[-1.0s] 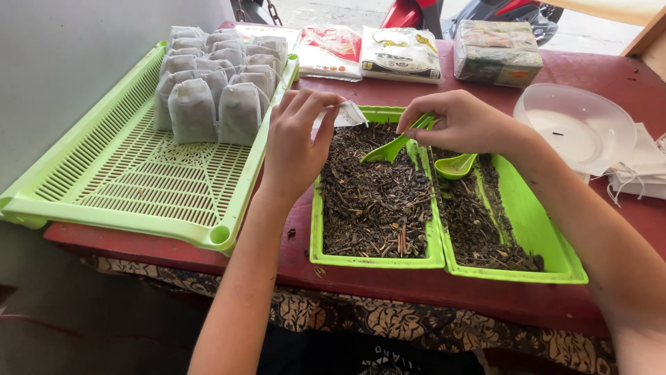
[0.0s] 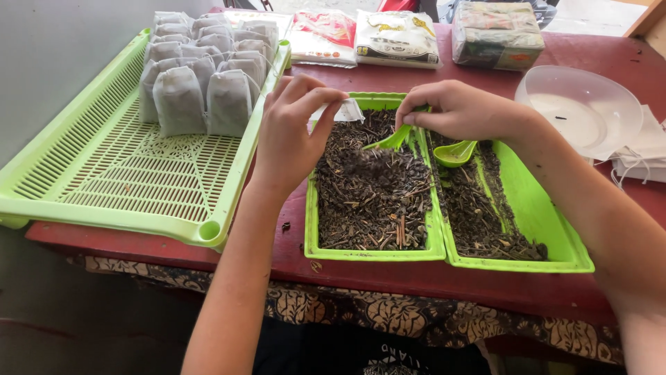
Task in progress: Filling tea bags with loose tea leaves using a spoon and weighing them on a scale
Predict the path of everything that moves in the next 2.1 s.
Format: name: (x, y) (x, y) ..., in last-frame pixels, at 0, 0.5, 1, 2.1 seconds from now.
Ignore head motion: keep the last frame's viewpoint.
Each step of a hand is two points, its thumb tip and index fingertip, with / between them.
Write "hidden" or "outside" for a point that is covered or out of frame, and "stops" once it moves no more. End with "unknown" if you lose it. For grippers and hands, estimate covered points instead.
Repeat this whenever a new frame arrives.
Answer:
green plastic spoon: (400, 135) (406, 104) (406, 106) (397, 94)
right hand: (405, 121)/(401, 126) (434, 84)/(422, 96) (430, 88)/(418, 99) (418, 70)/(413, 70)

